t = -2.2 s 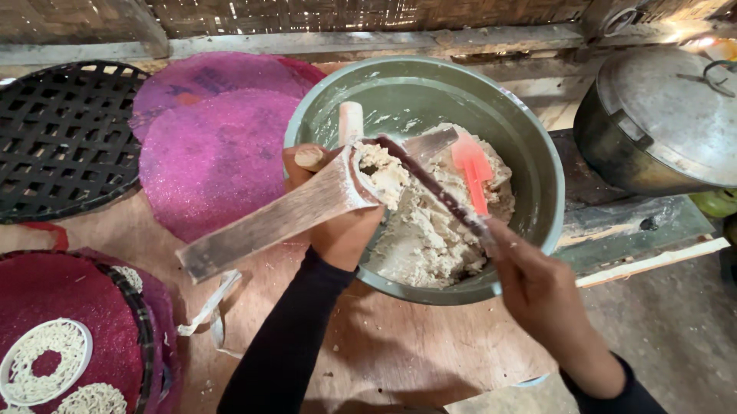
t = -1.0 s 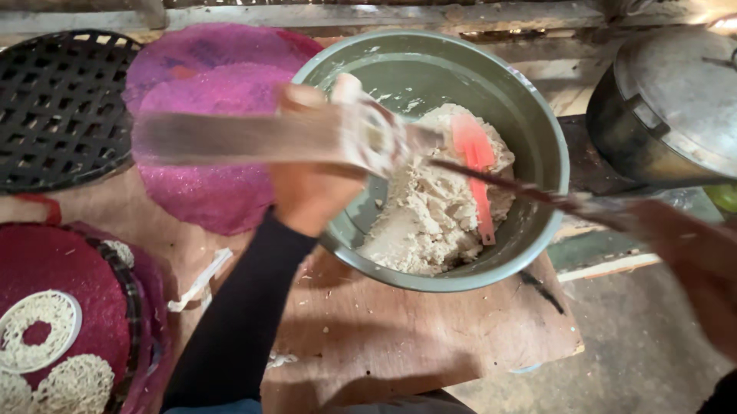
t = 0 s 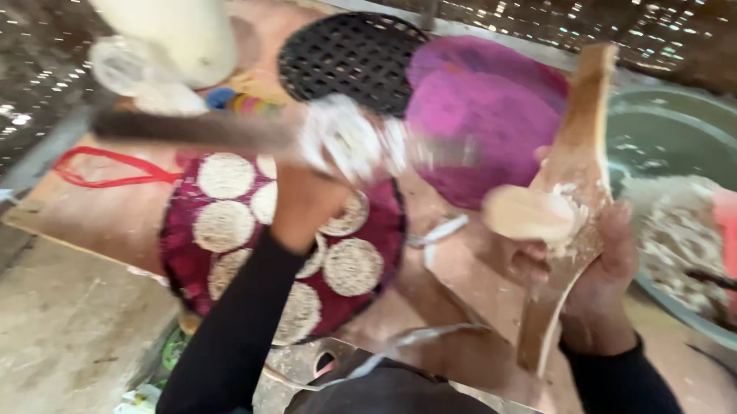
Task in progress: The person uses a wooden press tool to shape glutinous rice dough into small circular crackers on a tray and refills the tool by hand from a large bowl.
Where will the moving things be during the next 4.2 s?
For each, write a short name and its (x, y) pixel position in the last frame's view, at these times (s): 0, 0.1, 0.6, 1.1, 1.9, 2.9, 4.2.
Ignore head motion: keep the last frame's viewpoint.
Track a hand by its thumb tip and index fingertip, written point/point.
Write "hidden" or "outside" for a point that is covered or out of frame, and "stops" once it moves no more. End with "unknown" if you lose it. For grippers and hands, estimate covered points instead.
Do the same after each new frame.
dark wooden press handle with metal barrel: (340, 140) (355, 196) (336, 218) (352, 163) (311, 180) (297, 142) (242, 143)
light wooden T-shaped plunger: (570, 213) (529, 198) (379, 176) (445, 120) (342, 156) (351, 108) (286, 98)
white plastic ring mold: (304, 253) (304, 253) (304, 253) (304, 253) (304, 253) (304, 253) (279, 191)
left hand: (385, 151)/(368, 122) (382, 205)/(362, 181) (355, 246)/(354, 224) (254, 48)/(297, 71) (180, 70)/(201, 79) (306, 163)/(293, 146) (278, 158)/(272, 132)
right hand: (625, 225)/(553, 186) (558, 203)/(514, 158) (366, 250)/(392, 139) (475, 173)/(442, 190) (404, 176)/(398, 202) (349, 159)/(349, 131) (305, 227)/(294, 171)

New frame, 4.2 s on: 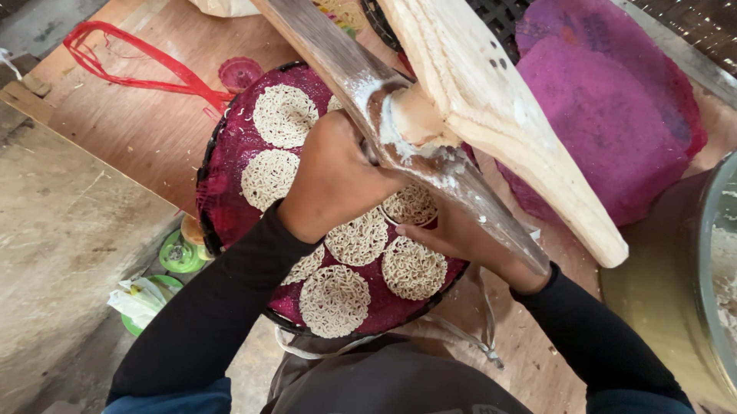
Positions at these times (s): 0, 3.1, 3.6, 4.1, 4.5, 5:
dark wooden press handle with metal barrel: (386, 127) (422, 111) (425, 107) (478, 63) (256, 63) (66, 202)
light wooden T-shaped plunger: (472, 86) (462, 79) (463, 75) (554, 56) (441, 69) (191, 144)
white plastic ring mold: (410, 200) (422, 143) (422, 143) (422, 143) (422, 143) (427, 135)
right hand: (397, 227)/(407, 159) (507, 107)/(528, 151) (507, 111)/(527, 151) (565, 87)/(535, 117) (447, 166)/(430, 103) (444, 168)/(415, 74)

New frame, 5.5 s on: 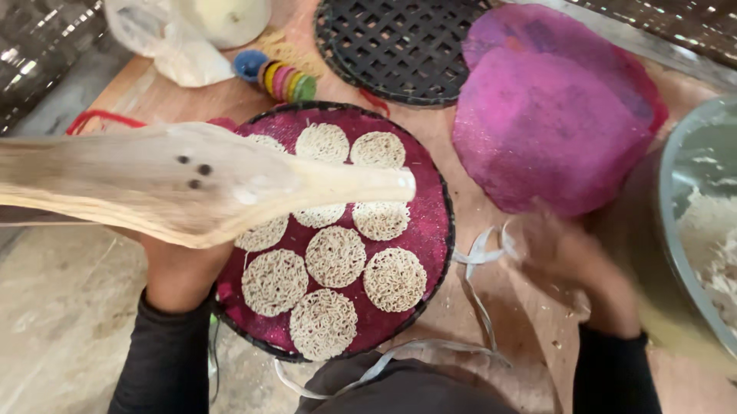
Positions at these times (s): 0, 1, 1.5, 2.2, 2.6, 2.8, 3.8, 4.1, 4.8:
dark wooden press handle with metal barrel: (58, 219) (528, 146) (554, 159) stops
light wooden T-shaped plunger: (196, 184) (499, 138) (520, 145) stops
white plastic ring mold: (524, 239) (530, 267) stops
small magenta plastic cup: (281, 80) (281, 80) (294, 87) (265, 145) (173, 262) (150, 289) (156, 264) (171, 225) (114, 254)
small salmon plastic cup: (289, 84) (289, 84) (299, 89) (266, 138) (184, 219) (211, 203) (221, 209) (221, 213) (209, 203)
small yellow plastic cup: (295, 86) (295, 86) (307, 89) (281, 129) (206, 198) (227, 183) (238, 188) (239, 191) (363, 108)
small green plastic cup: (304, 89) (304, 89) (316, 89) (290, 121) (214, 185) (231, 171) (245, 177) (243, 182) (371, 98)
left hand: (251, 205)/(227, 169) (138, 168)/(103, 147) (161, 269)/(146, 264) (201, 230)/(210, 193) (130, 270)/(186, 238) (108, 302)/(158, 268) (113, 273)/(167, 244) (133, 232)/(185, 209) (77, 265)/(125, 236)
right hand: (514, 251)/(529, 184) (499, 166)/(531, 143) (324, 88)/(293, 74) (291, 119)/(265, 118) (215, 187)/(199, 186) (232, 167)/(227, 165) (252, 167)/(254, 160) (252, 171)/(253, 163) (383, 84)/(385, 82)

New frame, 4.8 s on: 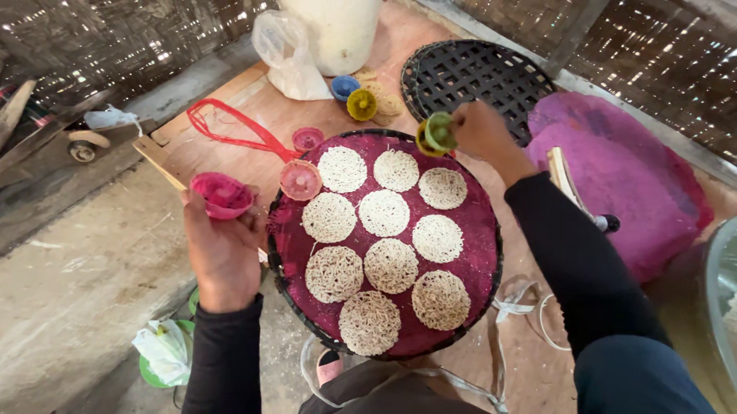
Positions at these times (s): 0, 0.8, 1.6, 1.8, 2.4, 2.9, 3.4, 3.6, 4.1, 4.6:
small magenta plastic cup: (221, 194) (287, 230) (311, 306) (306, 307) (314, 304) stops
small green plastic cup: (440, 131) (483, 266) stops
round black lattice tray: (478, 92) (478, 92) (478, 92) (478, 92) (478, 92) (483, 96) (504, 38) (438, 103) (385, 228) (394, 228)
left hand: (185, 196)/(221, 186) (238, 229)/(287, 209) (178, 299)/(168, 270) (204, 304)/(194, 278) (194, 283)/(147, 260) (260, 285)/(241, 269) (263, 263)/(248, 238) (256, 217)/(247, 184) (255, 240)/(251, 223) (246, 246)/(220, 227)
right hand: (452, 123)/(453, 122) (476, 236)/(472, 222) (306, 287)/(298, 282) (307, 285)/(290, 278) (546, 182)/(550, 172) (468, 141)/(491, 132) (510, 82)/(522, 67) (496, 196)/(502, 156) (435, 306)/(436, 265) (469, 274)/(484, 228)

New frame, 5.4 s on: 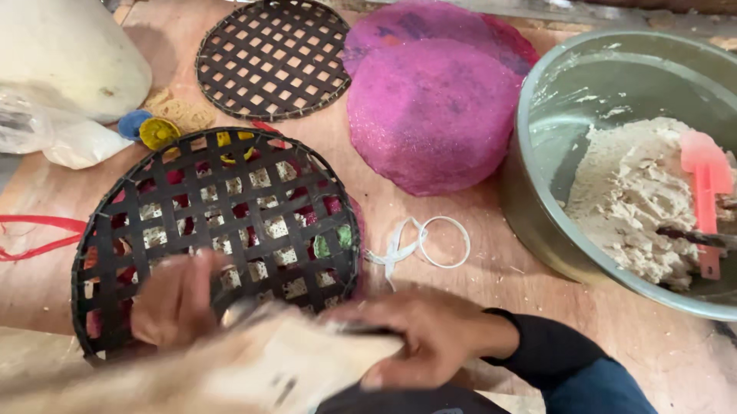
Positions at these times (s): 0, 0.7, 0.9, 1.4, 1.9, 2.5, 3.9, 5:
dark wooden press handle with metal barrel: (265, 319) outside outside outside outside outside (687, 179) (684, 176)
light wooden T-shaped plunger: (265, 368) outside outside outside outside outside outside outside
white plastic ring mold: (443, 241) (443, 241) (443, 241) (443, 241) (443, 241) (353, 235) outside hidden
round pink mesh sheet: (432, 115) (422, 85) (372, 64) (149, 246) (408, 200) stops
left hand: (274, 302)/(220, 265) outside outside outside outside outside (640, 210)/(636, 179) outside
right hand: (386, 373)/(346, 312) (445, 105)/(457, 118) (376, 65)/(378, 66) (218, 332)/(198, 327) (278, 350)/(276, 337) (382, 283)/(372, 273) outside outside

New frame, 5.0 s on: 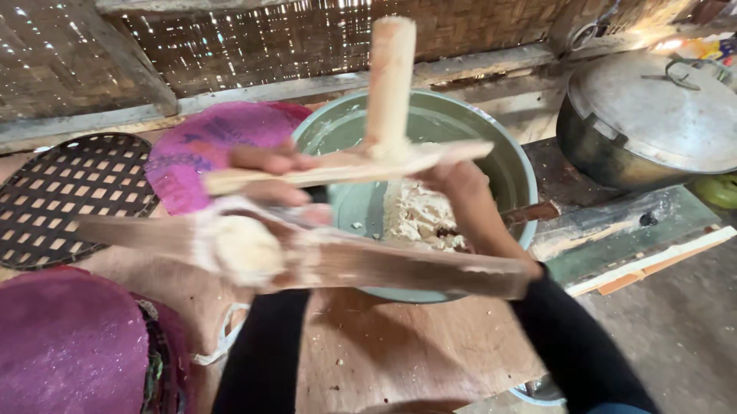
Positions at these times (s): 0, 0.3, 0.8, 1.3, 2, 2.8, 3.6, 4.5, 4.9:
dark wooden press handle with metal barrel: (253, 247) (318, 286) (371, 307) (229, 219) (270, 249) (347, 233) (401, 195) (348, 175) (337, 160)
light wooden T-shaped plunger: (380, 155) (357, 190) (367, 204) (366, 235) (297, 171) (312, 182) (364, 148) (299, 150) (284, 144)
long dark scraping stick: (518, 216) (514, 227) (510, 167) (484, 180) (459, 196) (464, 249) (535, 231) (458, 191) (446, 244)
left hand: (353, 208)/(338, 179) (360, 240)/(343, 224) (391, 260)/(384, 251) (279, 218)/(268, 186) (275, 194)/(257, 173) (351, 199)/(340, 184) (409, 186)/(393, 170) (373, 166)/(346, 143) (354, 159)/(327, 139)
right hand: (453, 178)/(447, 173) (490, 235)/(498, 241) (502, 206)/(485, 187) (508, 199)/(491, 188) (486, 223)/(470, 213) (461, 284)/(450, 274) (483, 238)/(464, 206) (502, 207)/(506, 188) (470, 242)/(461, 224)

